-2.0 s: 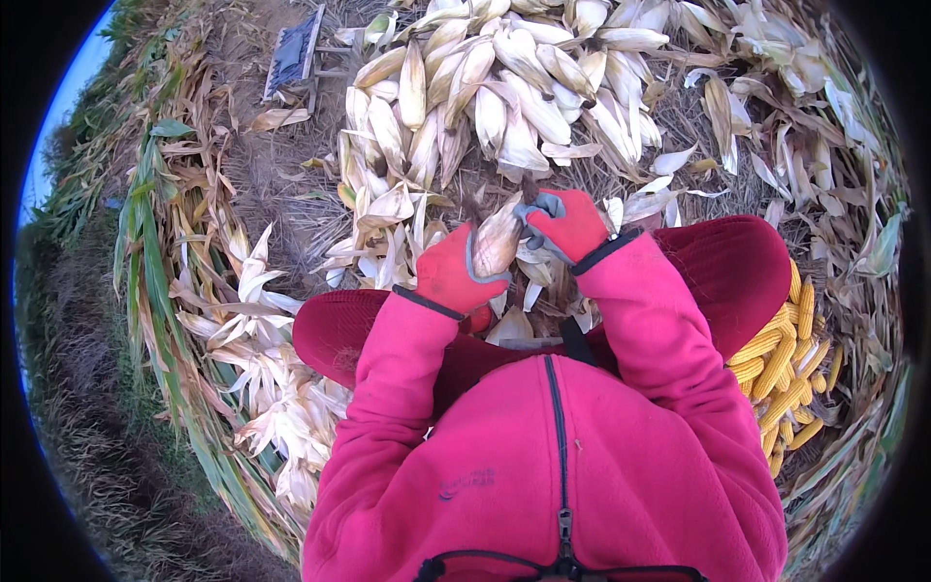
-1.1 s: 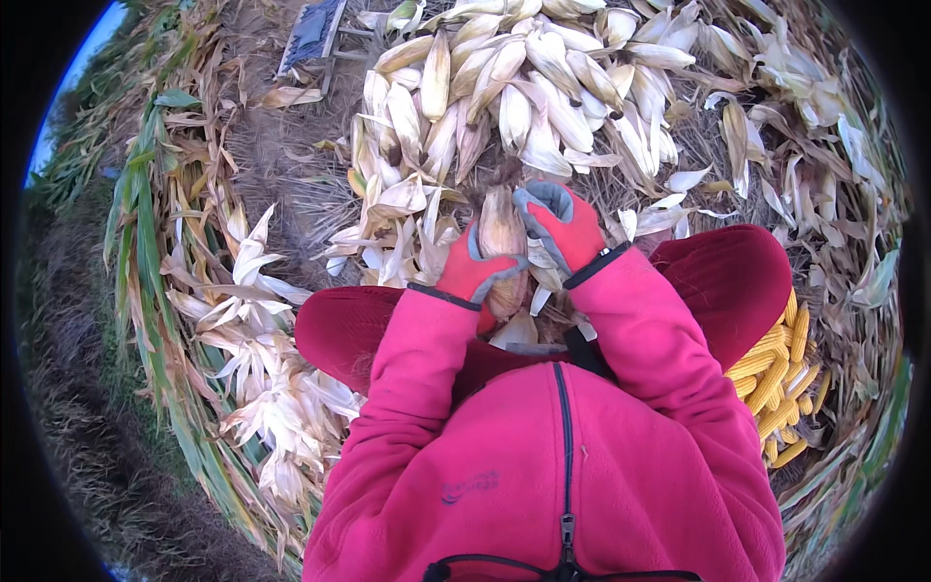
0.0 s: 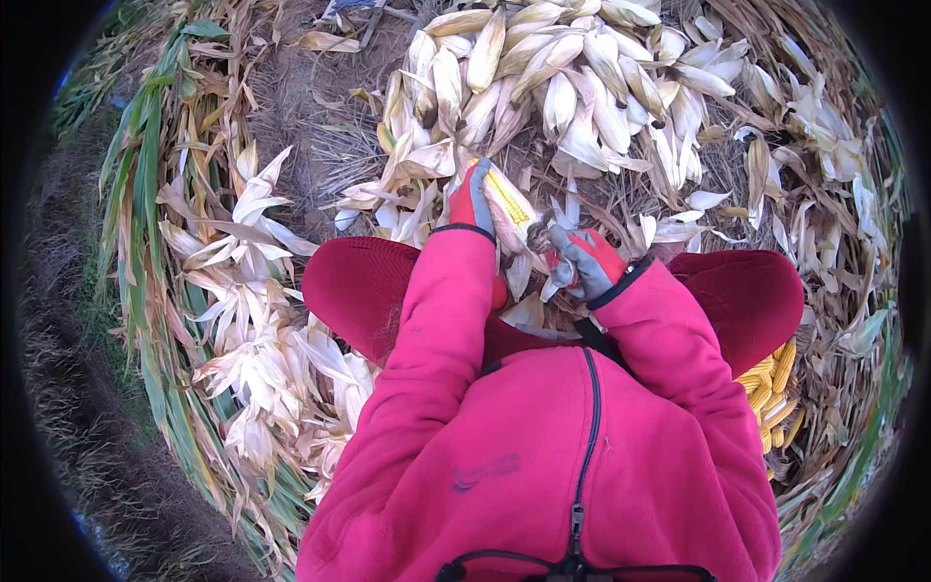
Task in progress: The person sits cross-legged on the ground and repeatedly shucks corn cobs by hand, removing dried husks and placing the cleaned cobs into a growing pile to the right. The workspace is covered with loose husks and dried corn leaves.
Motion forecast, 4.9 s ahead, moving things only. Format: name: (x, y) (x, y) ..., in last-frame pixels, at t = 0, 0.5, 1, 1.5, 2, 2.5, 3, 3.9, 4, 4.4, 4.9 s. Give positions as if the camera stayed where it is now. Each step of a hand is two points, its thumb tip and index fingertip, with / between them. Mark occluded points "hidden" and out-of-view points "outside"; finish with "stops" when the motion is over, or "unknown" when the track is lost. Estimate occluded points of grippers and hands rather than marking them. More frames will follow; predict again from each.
ear of corn: (505, 208) (525, 191) (541, 192) (533, 206) (532, 210) (532, 213) (534, 225) (590, 186) (604, 188) (620, 193) (595, 182)
left hand: (480, 165)/(494, 169) (528, 165)/(514, 149) (510, 155)/(501, 140) (490, 165)/(493, 160) (504, 162)/(495, 147) (489, 164)/(505, 165) (505, 161)/(512, 166) (541, 176)/(550, 207) (548, 208)/(550, 242) (507, 236)/(520, 270) (570, 224)/(533, 165)
right hand: (559, 236)/(561, 271) (562, 228)/(574, 188) (542, 242)/(573, 192) (540, 264)/(561, 209) (541, 270)/(541, 219) (547, 284)/(542, 225) (547, 290)/(542, 227) (593, 163)/(589, 168) (620, 152)/(596, 158) (648, 159)/(630, 167) (619, 155)/(630, 159)

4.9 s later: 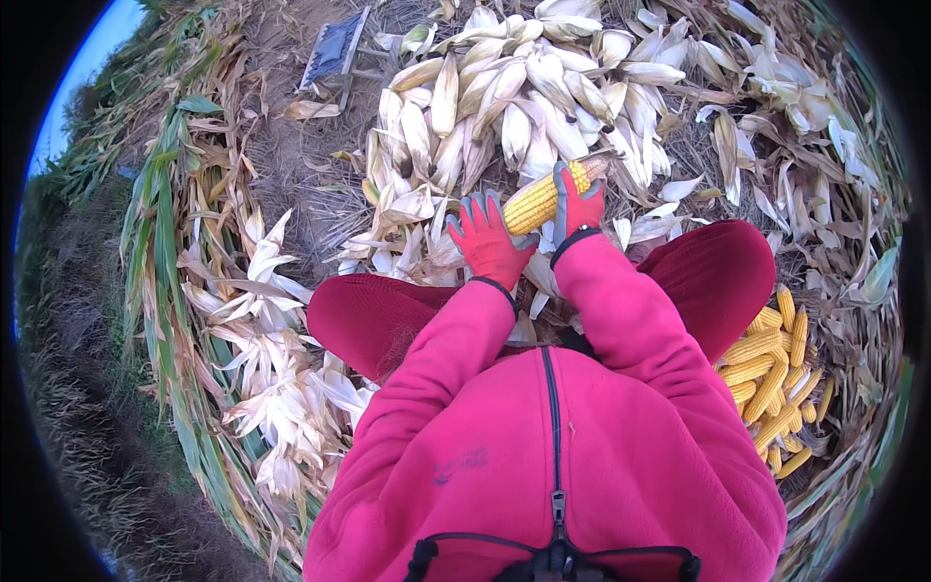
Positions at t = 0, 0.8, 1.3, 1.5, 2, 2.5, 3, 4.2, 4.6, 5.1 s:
ear of corn: (547, 198) (543, 210) (439, 163) (504, 175) (537, 197) (527, 214) (526, 213) (543, 209) (560, 207) (696, 154)
bunch of dried corn husks: hidden (520, 309) (516, 278) (513, 281) (516, 272) (517, 308) (548, 310) (515, 304) (240, 314) hidden
left hand: (533, 241)/(487, 195) (522, 279)/(526, 254) (486, 240)/(496, 225) (492, 249)/(487, 233) (517, 255)/(497, 239) (543, 259)/(498, 203) (558, 280)/(556, 253) (520, 304)/(514, 283) (230, 346)/(208, 351) (306, 283)/(273, 267)
right hand: (560, 168)/(579, 169) (593, 130)/(561, 139) (580, 160)/(567, 169) (584, 170)/(572, 183) (559, 162)/(563, 152) (523, 184)/(531, 171) (522, 182)/(519, 164) (565, 163)/(537, 178) (592, 169)/(571, 171) (717, 130)/(682, 111)

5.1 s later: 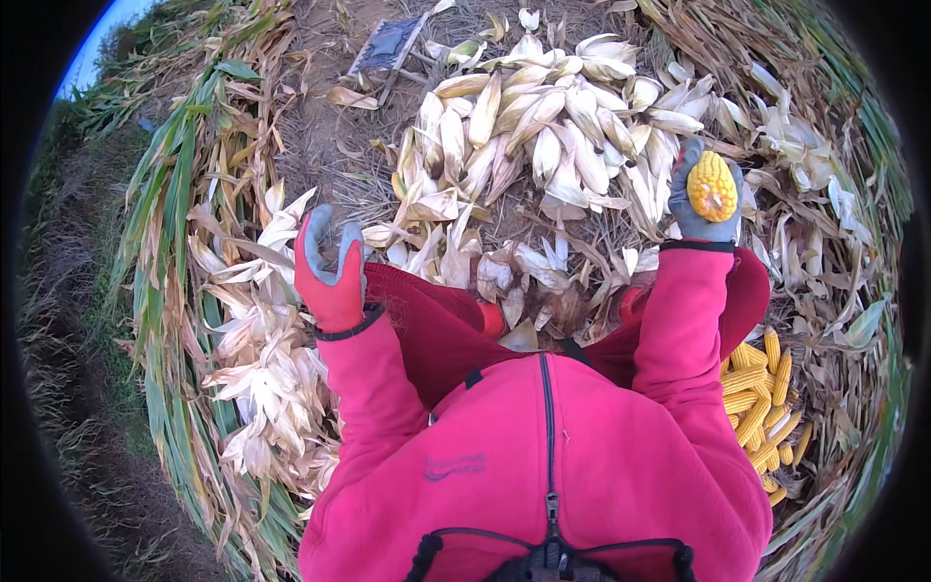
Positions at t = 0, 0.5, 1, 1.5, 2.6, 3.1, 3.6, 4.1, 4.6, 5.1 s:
ear of corn: (452, 143) (452, 143) (452, 143) (452, 143) (511, 230) (524, 210) (531, 242) (528, 238) (512, 225) (506, 195)
left hand: (349, 237)/(320, 215) (450, 161)/(441, 154) (463, 191)/(463, 196) (457, 169)/(468, 179) (500, 199)/(507, 202) (557, 255)/(528, 203) (538, 277)/(529, 227) (544, 263)/(525, 222) (536, 253)/(535, 221) (534, 194)/(513, 184)
right hand: (731, 169)/(705, 148) (826, 237)/(819, 198) (799, 210)/(781, 174) (795, 209)/(779, 178) (529, 246)/(553, 192) (558, 209)/(558, 195) (574, 196)/(571, 188) (570, 204)/(560, 195) (584, 202)/(564, 195) (582, 190)/(568, 214)

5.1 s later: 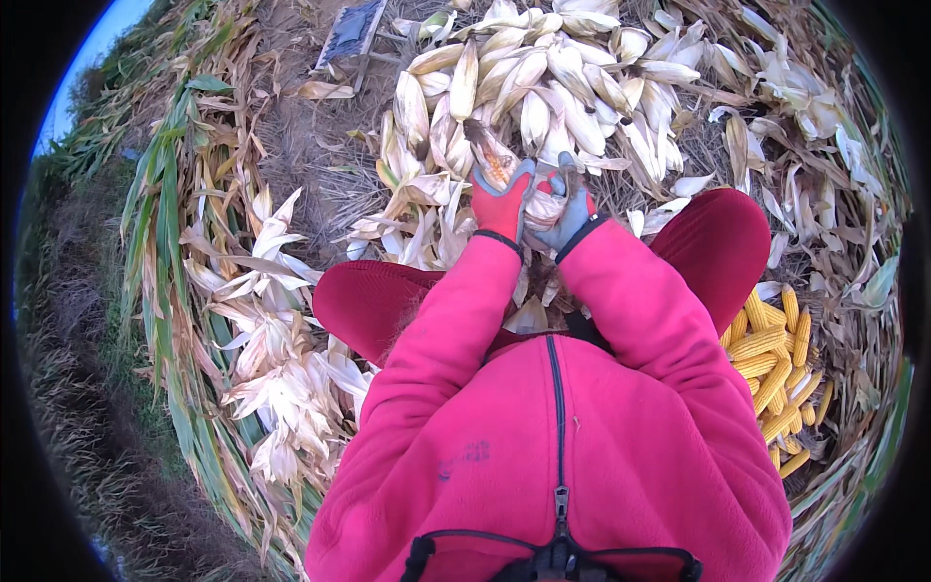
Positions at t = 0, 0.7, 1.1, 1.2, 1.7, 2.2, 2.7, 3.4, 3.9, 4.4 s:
ear of corn: (499, 167) (426, 184) (484, 216) (491, 218) (461, 198) (509, 192) (505, 210) (514, 222) (540, 201) (632, 181)
left hand: (524, 167)/(501, 157) (402, 144)/(382, 155) (495, 202)/(498, 199) (490, 202)/(496, 204) (454, 172)/(437, 173) (477, 154)/(475, 149) (442, 163)/(455, 154) (445, 165)/(465, 175) (445, 164)/(464, 173) (353, 192)/(377, 193)
right hand: (576, 158)/(563, 186) (550, 202)/(557, 186) (508, 225)/(505, 229) (508, 226)/(504, 247) (542, 260)/(523, 227) (518, 247)/(536, 193) (520, 269)/(525, 214) (542, 261)/(531, 207) (527, 210)/(537, 173) (670, 162)/(647, 150)

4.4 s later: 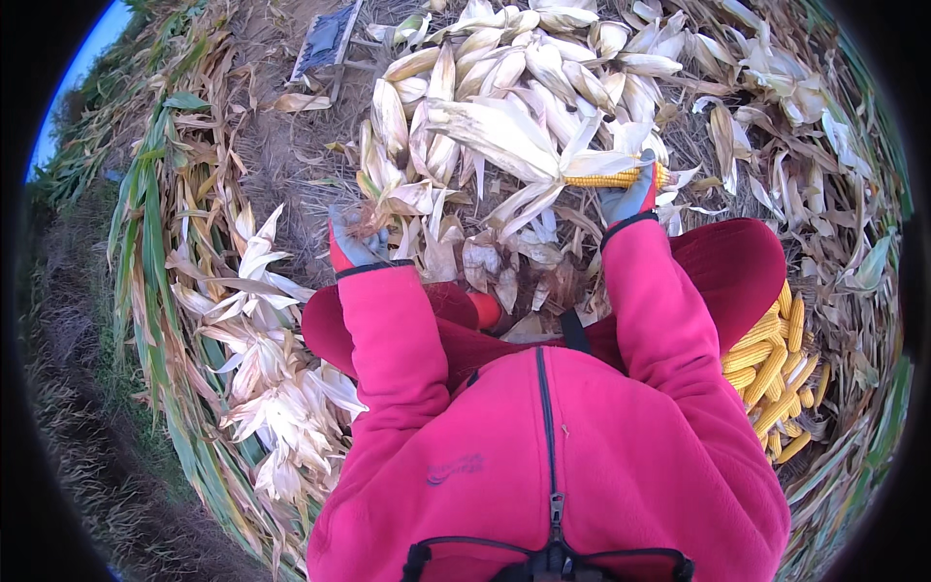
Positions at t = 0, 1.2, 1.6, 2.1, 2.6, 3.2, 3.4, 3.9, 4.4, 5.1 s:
ear of corn: (614, 175) (487, 169) (528, 178) (460, 173) (540, 193) (500, 216) (536, 195) (771, 179) hidden hidden
bunch of dried corn husks: (506, 150) (517, 288) (522, 292) (511, 286) (541, 306) (545, 305) (547, 294) (239, 315) hidden hidden
left hand: (329, 214)/(354, 213) (515, 244)/(513, 221) (523, 255)/(532, 237) (489, 218)/(494, 205) (552, 267)/(551, 236) (552, 262)/(552, 243) (551, 274)/(551, 262) (205, 300)/(181, 303) (363, 151)/(332, 141) (515, 155)/(505, 161)
right hand: (653, 157)/(628, 144) (598, 151)/(578, 150) (584, 158)/(559, 147) (561, 177)/(526, 188) (530, 191)/(533, 164) (490, 237)/(506, 177) (545, 169)/(516, 189) (810, 195)/(780, 148) (821, 211)/(813, 160) (790, 186)/(749, 140)

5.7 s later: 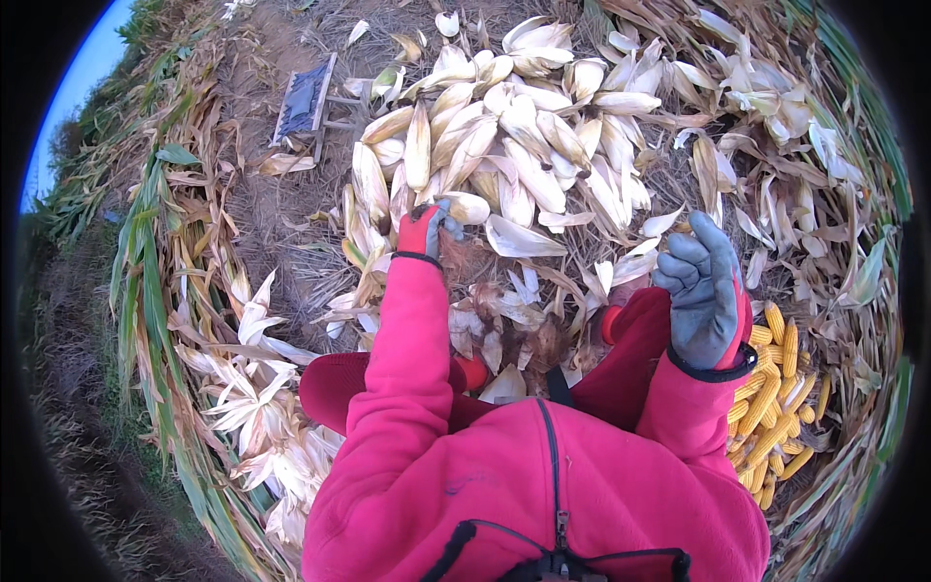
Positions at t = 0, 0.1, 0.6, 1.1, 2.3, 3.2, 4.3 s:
ear of corn: (464, 208) (457, 236) (472, 293) (490, 275) (503, 287) (476, 300) (445, 303)
left hand: (445, 202)/(450, 211) (436, 219)/(440, 229) (377, 299)/(411, 295) (498, 318)/(502, 294) (508, 329)/(484, 289) (455, 265)/(465, 261) (385, 268)/(401, 261)
right hand: (730, 271)/(699, 219) (667, 262)/(652, 222) (485, 329)/(497, 275) (498, 278)/(506, 267) (536, 251)/(534, 256) (500, 274)/(488, 297) (473, 358)/(468, 303)

